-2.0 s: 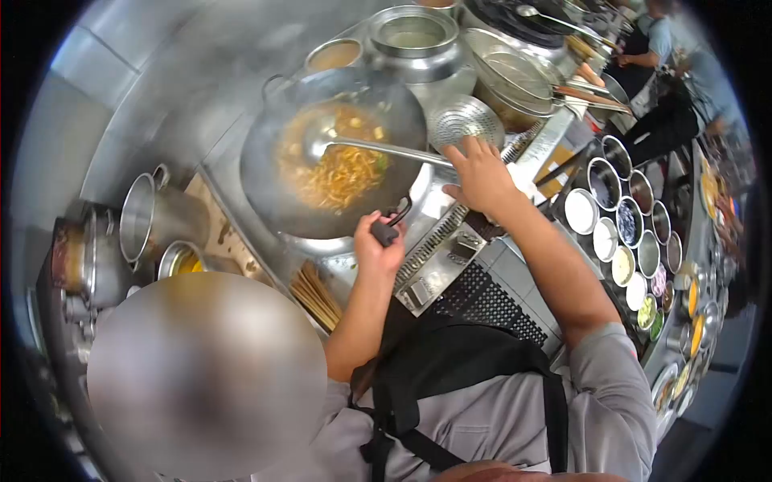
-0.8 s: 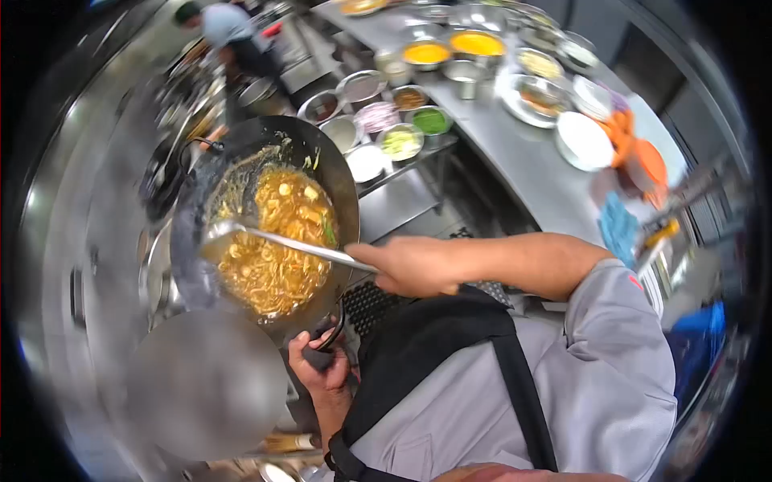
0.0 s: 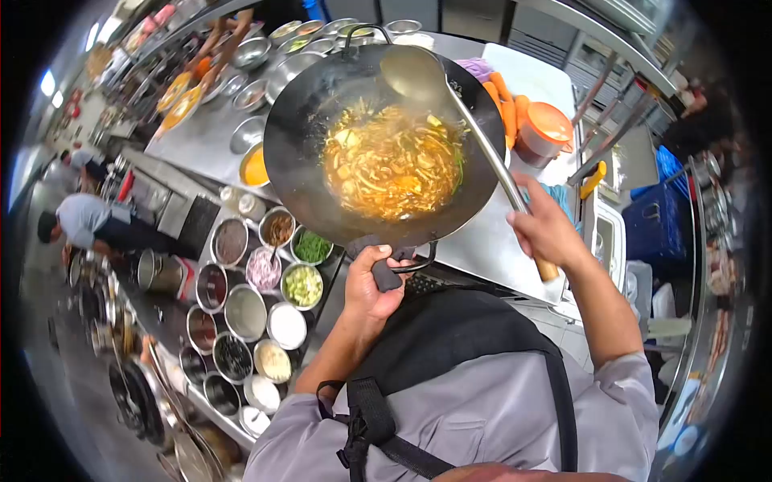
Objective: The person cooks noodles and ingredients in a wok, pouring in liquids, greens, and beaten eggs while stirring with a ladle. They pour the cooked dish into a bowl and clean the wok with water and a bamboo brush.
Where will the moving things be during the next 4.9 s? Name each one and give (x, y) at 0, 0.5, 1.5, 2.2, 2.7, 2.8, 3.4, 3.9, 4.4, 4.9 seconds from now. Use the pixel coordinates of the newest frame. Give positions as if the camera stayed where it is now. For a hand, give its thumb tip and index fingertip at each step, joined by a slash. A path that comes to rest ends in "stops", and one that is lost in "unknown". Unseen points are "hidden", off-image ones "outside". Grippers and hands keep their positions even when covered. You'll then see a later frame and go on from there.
large black wok: (384, 147) (395, 127) (368, 96) (382, 96) (380, 95) (382, 96) (390, 93) stops
long steel ladle with wooden grip: (480, 139) (508, 148) (520, 181) (524, 129) (535, 148) (527, 123) (536, 164) (499, 143) (502, 128) (502, 184)
small dark folded cloth: (379, 265) (377, 225) (382, 195) (391, 195) (392, 184) (394, 187) (399, 185) (399, 186) (394, 186) (390, 197)
left hand: (381, 249)/(380, 248) (381, 208)/(380, 212) (381, 175)/(378, 173) (394, 180)/(385, 169) (396, 170)/(387, 159) (396, 174)/(388, 162) (401, 172)/(397, 162) (400, 172)/(395, 164) (393, 170)/(392, 169) (391, 181)/(387, 168)
right hand: (509, 220)/(507, 185) (524, 217)/(527, 184) (550, 254)/(541, 225) (567, 187)/(556, 153) (583, 226)/(573, 186) (569, 192)/(561, 152) (593, 229)/(576, 192) (544, 206)/(535, 171) (552, 212)/(548, 176) (550, 246)/(543, 220)

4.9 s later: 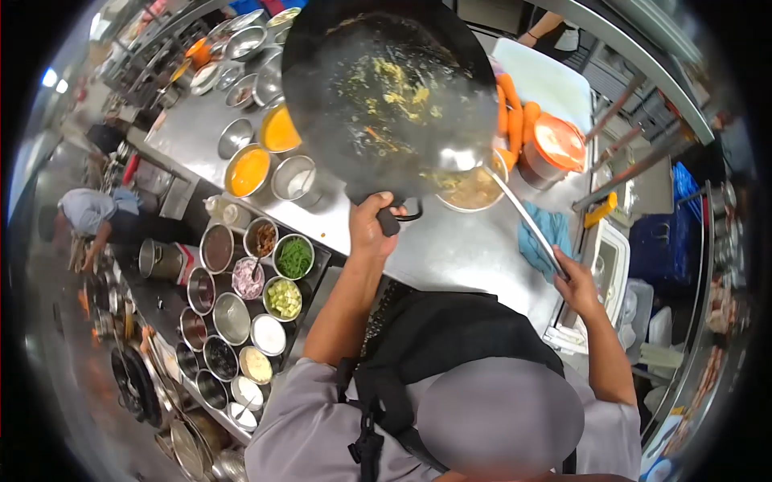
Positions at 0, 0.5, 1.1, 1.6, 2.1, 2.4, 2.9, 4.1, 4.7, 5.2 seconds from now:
large black wok: (388, 94) (393, 89) (390, 87) (407, 94) (401, 88) (400, 89) (367, 92) outside outside outside
long steel ladle with wooden grip: (513, 202) (513, 208) (519, 220) (480, 114) (522, 150) (496, 213) (540, 209) (268, 427) (196, 478) (182, 474)
small dark folded cloth: (382, 214) (380, 212) (384, 202) (386, 220) (388, 215) (387, 206) (358, 200) outside outside outside
left hand: (384, 196)/(381, 180) (385, 194)/(380, 192) (384, 185)/(381, 183) (386, 197)/(382, 185) (389, 194)/(380, 176) (386, 185)/(383, 179) (357, 177)/(350, 177) outside outside outside
right hand: (559, 277)/(555, 248) (548, 280)/(545, 248) (552, 289)/(551, 261) (507, 197)/(511, 160) (546, 240)/(549, 206) (528, 287)/(531, 257) (588, 283)/(582, 251) (330, 408)/(305, 407) (196, 473)/(198, 474) (200, 468)/(194, 466)

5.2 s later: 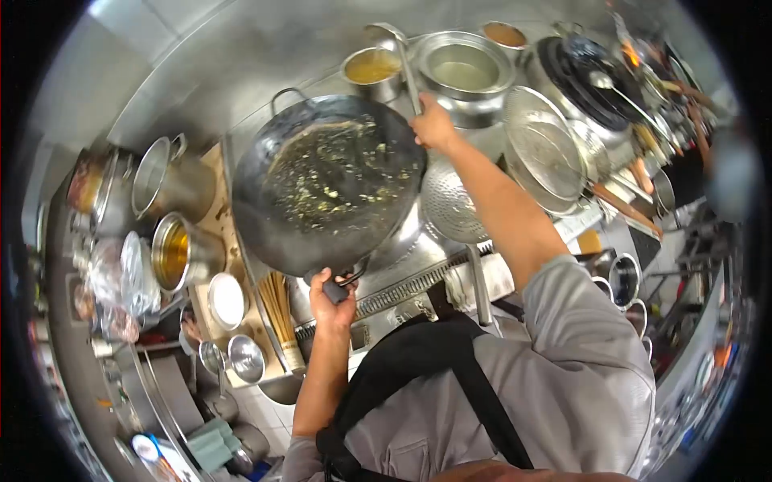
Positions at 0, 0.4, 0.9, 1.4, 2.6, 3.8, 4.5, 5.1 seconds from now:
long steel ladle with wooden grip: (408, 75) (468, 91) (635, 234) (585, 205) (468, 200) (488, 274) outside (483, 83)
small dark folded cloth: (334, 289) (333, 288) (333, 286) (333, 287) hidden hidden (324, 364) (324, 364)
left hand: (329, 270)/(330, 269) (326, 269)/(327, 269) (325, 261)/(329, 260) (324, 263)/(328, 261) (361, 281)/(358, 270) (359, 280)/(359, 275) outside outside/(379, 478)
right hand: (413, 122)/(416, 106) (465, 131)/(473, 118) (615, 269)/(617, 262) (551, 297)/(572, 263) (507, 279)/(489, 261) (493, 348)/(497, 333) (497, 28)/(492, 11) (501, 158)/(506, 129)

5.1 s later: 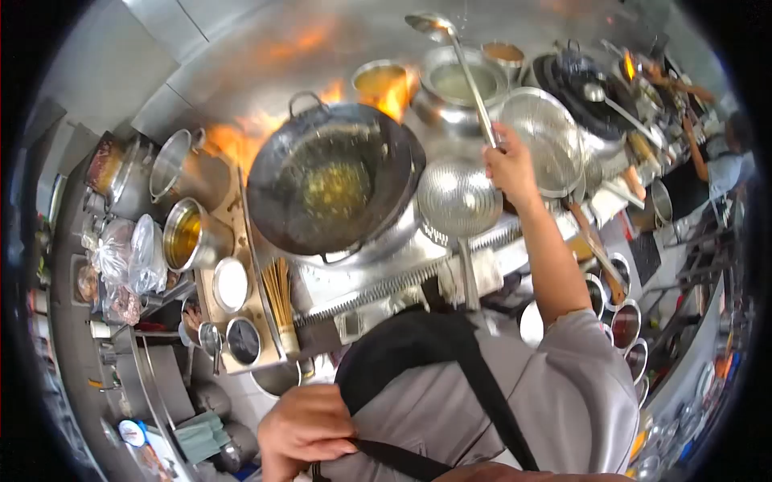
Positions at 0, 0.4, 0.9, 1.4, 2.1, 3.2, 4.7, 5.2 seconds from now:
long steel ladle with wooden grip: (473, 90) (496, 241) (472, 260) (479, 275) (477, 229) (487, 85) (452, 131) (452, 131)
left hand: (355, 451)/(354, 430) (336, 350)/(334, 336) (343, 333)/(342, 325) (312, 330)/(309, 325) (359, 256)/(357, 247) (357, 256)/(356, 246) unknown
right hand: (484, 151)/(489, 127) (499, 311)/(511, 285) (468, 310)/(471, 295) (487, 341)/(484, 344) (495, 233)/(495, 229) (490, 141)/(499, 122) outside outside

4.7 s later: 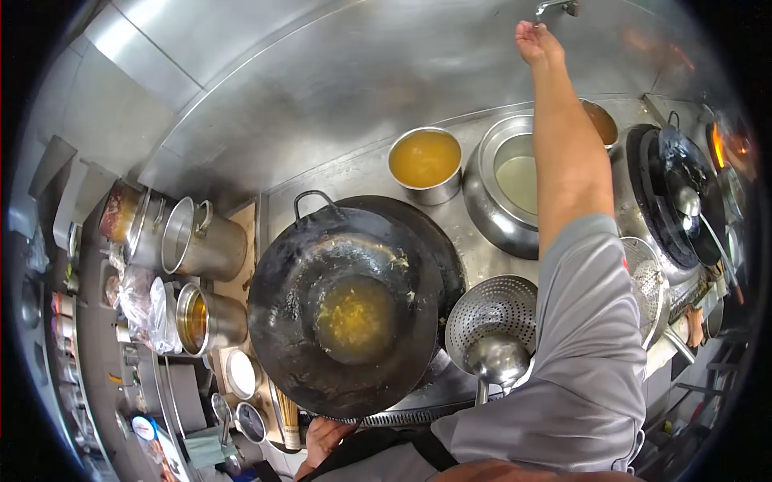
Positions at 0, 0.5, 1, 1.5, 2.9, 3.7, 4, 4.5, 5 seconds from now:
right hand: (539, 25)/(529, 22) (551, 29)/(544, 26) (546, 31)/(544, 31) (538, 32)/(547, 35) (546, 33)/(550, 26) (545, 34)/(546, 29) (546, 39)/(545, 37) (551, 32)/(547, 31) (553, 29)/(553, 29)

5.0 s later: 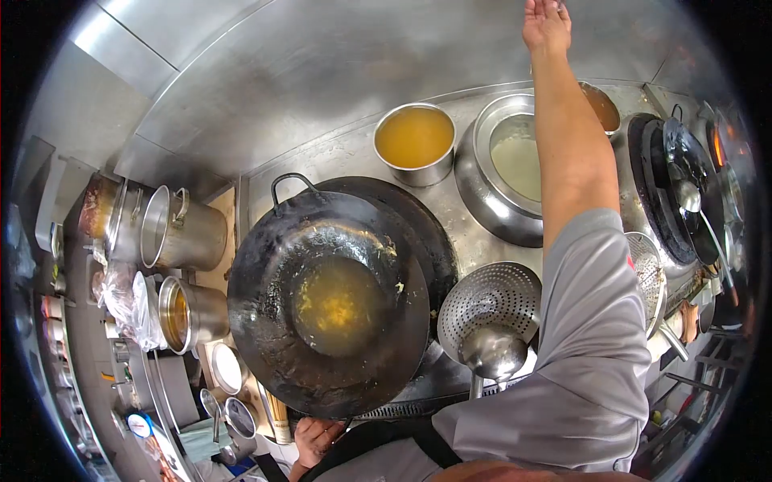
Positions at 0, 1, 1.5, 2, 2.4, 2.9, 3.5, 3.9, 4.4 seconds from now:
large black wok: (328, 305) (328, 305) (329, 305) (328, 304) (329, 303) (330, 304) (325, 316) (310, 371) (297, 410)
right hand: (561, 6)/(561, 6) (564, 13)/(557, 8) (562, 10)/(559, 10) (554, 10)/(553, 11) (547, 15)/(553, 14) (544, 19)/(543, 18) (501, 109)/(497, 102) (450, 416)/(453, 402) outside

